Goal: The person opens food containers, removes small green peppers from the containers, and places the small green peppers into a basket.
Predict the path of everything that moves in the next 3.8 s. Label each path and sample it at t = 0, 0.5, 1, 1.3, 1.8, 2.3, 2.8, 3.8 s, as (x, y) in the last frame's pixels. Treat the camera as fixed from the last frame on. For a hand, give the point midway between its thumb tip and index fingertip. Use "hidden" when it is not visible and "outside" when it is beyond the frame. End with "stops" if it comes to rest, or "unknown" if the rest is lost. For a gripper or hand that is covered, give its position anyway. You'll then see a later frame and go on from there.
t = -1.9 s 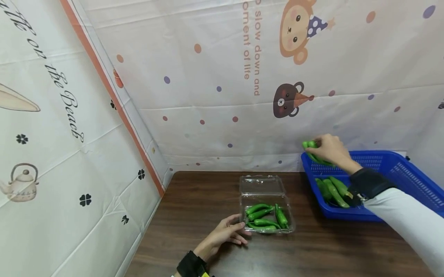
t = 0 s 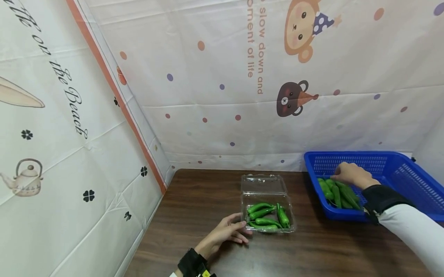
small green pepper: (282, 217) (282, 217) (282, 217) (282, 217) (281, 220) (275, 215) (266, 192) (317, 157)

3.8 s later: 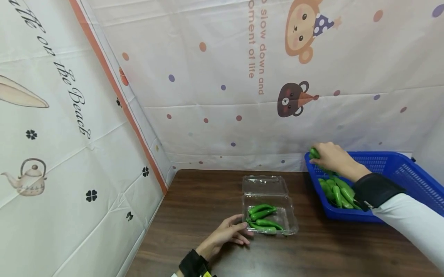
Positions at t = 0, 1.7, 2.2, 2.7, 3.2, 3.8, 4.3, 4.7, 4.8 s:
small green pepper: (318, 157) (345, 192) hidden hidden hidden hidden hidden hidden hidden
pair of small green peppers: (261, 211) (261, 211) (261, 211) (261, 211) (261, 211) (257, 214) (257, 214) (260, 202) (263, 188)
right hand: (313, 160) (338, 178) (305, 162) (266, 179) (258, 201) (260, 216) (260, 217) (262, 205) (265, 191)

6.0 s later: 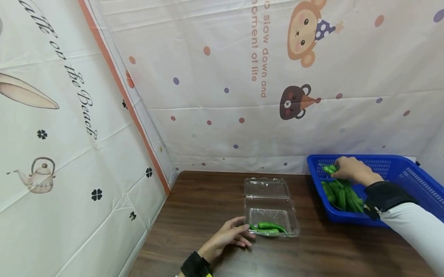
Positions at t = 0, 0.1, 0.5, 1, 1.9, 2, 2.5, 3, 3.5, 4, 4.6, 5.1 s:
pair of small green peppers: (333, 170) (333, 174) (331, 188) (331, 188) hidden hidden hidden hidden hidden hidden hidden hidden
small green pepper: (271, 226) (271, 226) (271, 226) (271, 226) (271, 226) (271, 226) (266, 224) (266, 221) (276, 188) (318, 167) (330, 184) hidden

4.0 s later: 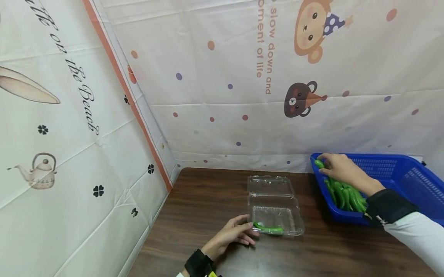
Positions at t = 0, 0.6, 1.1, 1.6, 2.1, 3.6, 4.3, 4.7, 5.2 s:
small green pepper: (323, 166) (335, 184) hidden hidden hidden hidden hidden hidden hidden
slender green pepper: (268, 229) (268, 229) (268, 229) (268, 229) (268, 229) (266, 209) (316, 170) (342, 171) (352, 174)
right hand: (321, 167) (336, 184) (336, 176) (291, 175) (269, 217) (267, 214) (314, 169) (345, 170) (356, 174)

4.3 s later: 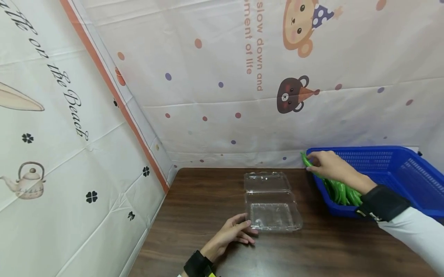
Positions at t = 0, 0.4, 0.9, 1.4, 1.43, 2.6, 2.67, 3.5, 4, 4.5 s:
slender green pepper: (311, 166) (338, 166) (347, 168) (349, 176) (349, 176) (350, 186) (350, 186) hidden hidden hidden
right hand: (309, 165) (340, 165) (352, 168) (354, 178) (354, 179) (351, 185) (351, 185) (354, 190) (347, 174) unknown

